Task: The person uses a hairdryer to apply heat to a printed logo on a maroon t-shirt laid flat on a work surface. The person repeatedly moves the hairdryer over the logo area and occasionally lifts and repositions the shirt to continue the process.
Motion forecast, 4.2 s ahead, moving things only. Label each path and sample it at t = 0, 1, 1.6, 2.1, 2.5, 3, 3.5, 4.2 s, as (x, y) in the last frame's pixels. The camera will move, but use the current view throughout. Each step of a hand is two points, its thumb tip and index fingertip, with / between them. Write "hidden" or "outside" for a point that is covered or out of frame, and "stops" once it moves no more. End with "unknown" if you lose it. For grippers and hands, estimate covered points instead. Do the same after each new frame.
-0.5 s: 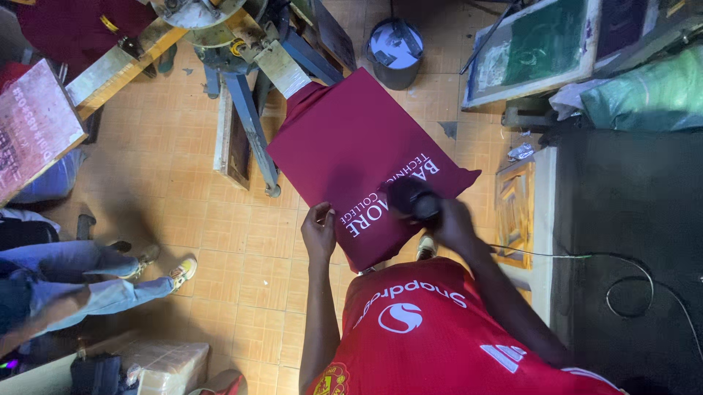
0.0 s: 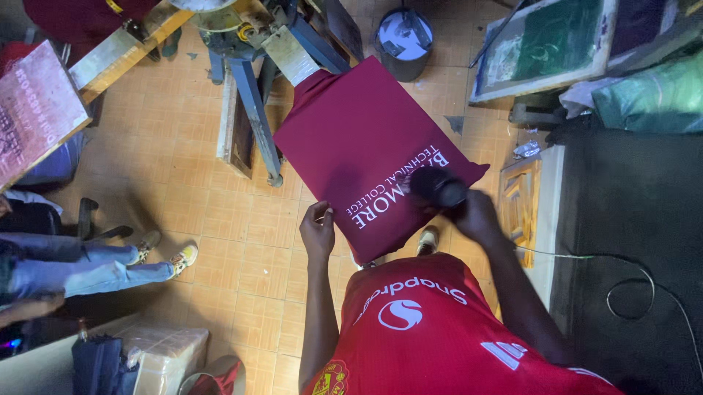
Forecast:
black hairdryer: (437, 189) (436, 172) (394, 209) (466, 180) (391, 220) (439, 182) (479, 168) (392, 204)
left hand: (331, 211)/(328, 203) (338, 213)/(337, 206) (337, 210)/(335, 201) (336, 212)/(334, 204) (333, 209)/(332, 201) (338, 214)/(340, 207) (382, 197)/(385, 192) (334, 208)/(336, 201)
right hand: (446, 209)/(455, 205) (446, 193)/(456, 195) (411, 229)/(411, 211) (461, 201)/(480, 204) (395, 243)/(410, 226) (449, 193)/(437, 186) (452, 196)/(475, 170) (405, 223)/(415, 217)

